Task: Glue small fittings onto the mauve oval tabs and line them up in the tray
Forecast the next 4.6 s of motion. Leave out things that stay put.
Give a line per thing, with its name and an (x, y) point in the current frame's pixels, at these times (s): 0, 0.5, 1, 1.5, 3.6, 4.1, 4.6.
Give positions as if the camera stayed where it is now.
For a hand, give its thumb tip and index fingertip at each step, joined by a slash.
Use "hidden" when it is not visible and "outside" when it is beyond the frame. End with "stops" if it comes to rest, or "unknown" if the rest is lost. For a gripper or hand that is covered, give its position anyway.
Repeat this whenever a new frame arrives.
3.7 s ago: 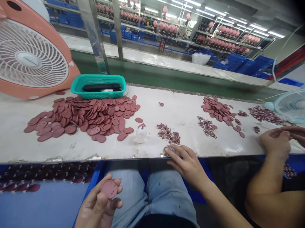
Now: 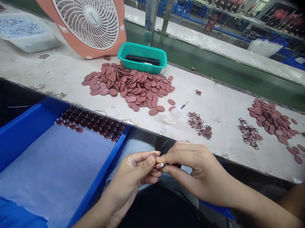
mauve oval tab: (155, 161) (152, 162) (148, 163) (146, 160) (81, 133) (82, 130) (85, 131)
small brown and white fitting: (160, 166) (156, 166) (150, 161) (149, 159) (76, 134) (77, 130) (81, 129)
small brown and white fitting: (193, 69) (193, 69) (193, 69) (193, 69) (193, 69) (193, 69) (184, 54)
left hand: (157, 155)/(161, 156) (155, 157)/(159, 159) (147, 156)/(153, 160) (144, 151)/(151, 160) (82, 133)/(79, 135) (84, 129)/(81, 132) (103, 131)/(98, 122)
right hand: (165, 166)/(160, 172) (162, 168)/(154, 168) (165, 160)/(156, 156) (151, 165)/(145, 156) unknown

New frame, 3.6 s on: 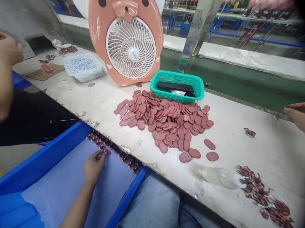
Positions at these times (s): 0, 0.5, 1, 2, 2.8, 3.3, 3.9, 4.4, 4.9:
clear glue bottle: (219, 177) (219, 177) (219, 177) (219, 177) (218, 183) outside hidden hidden hidden
small brown and white fitting: (208, 84) (208, 84) (236, 89) (247, 151) stops
left hand: (107, 152)/(104, 152) (109, 149)/(106, 150) (127, 167)/(124, 161) outside outside/(166, 205) outside/(168, 217) outside outside outside

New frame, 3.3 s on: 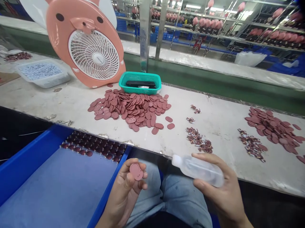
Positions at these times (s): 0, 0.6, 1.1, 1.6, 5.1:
clear glue bottle: (200, 170) (206, 204) (200, 202) hidden (171, 132)
mauve oval tab: (136, 171) (145, 181) (145, 181) (145, 181) hidden
left hand: (132, 173)/(135, 161) (143, 186)/(144, 171) stops
right hand: (191, 177)/(194, 159) (222, 227)/(200, 185) (206, 215)/(191, 182) unknown

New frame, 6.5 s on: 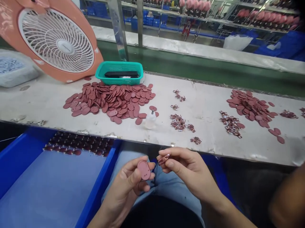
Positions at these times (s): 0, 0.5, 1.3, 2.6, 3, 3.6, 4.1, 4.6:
mauve oval tab: (144, 170) (144, 170) (144, 172) (143, 174) (142, 173) (134, 173) (125, 171) (105, 155)
small brown and white fitting: (163, 159) (152, 167) (149, 173) (147, 179) (147, 177) (136, 174) (127, 173) (98, 164)
left hand: (143, 168)/(145, 160) (143, 165)/(148, 161) (144, 167)/(149, 163) (143, 170)/(146, 166) (143, 169)/(146, 166) (130, 168)/(138, 164) (117, 166)/(133, 160) (103, 163)/(103, 166)
right hand: (164, 162)/(159, 153) (155, 172)/(147, 165) (154, 175)/(146, 173) (152, 178)/(146, 182) (150, 178)/(144, 181) (145, 177)/(135, 167) (130, 177)/(122, 171) (108, 166)/(100, 160)

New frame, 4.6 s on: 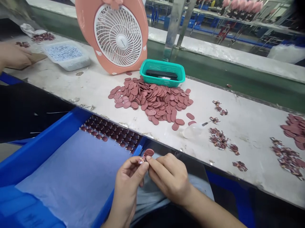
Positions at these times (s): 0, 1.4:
left hand: (148, 162)/(143, 163) (122, 134)/(116, 127)
right hand: (150, 166)/(146, 158) (194, 143)/(211, 130)

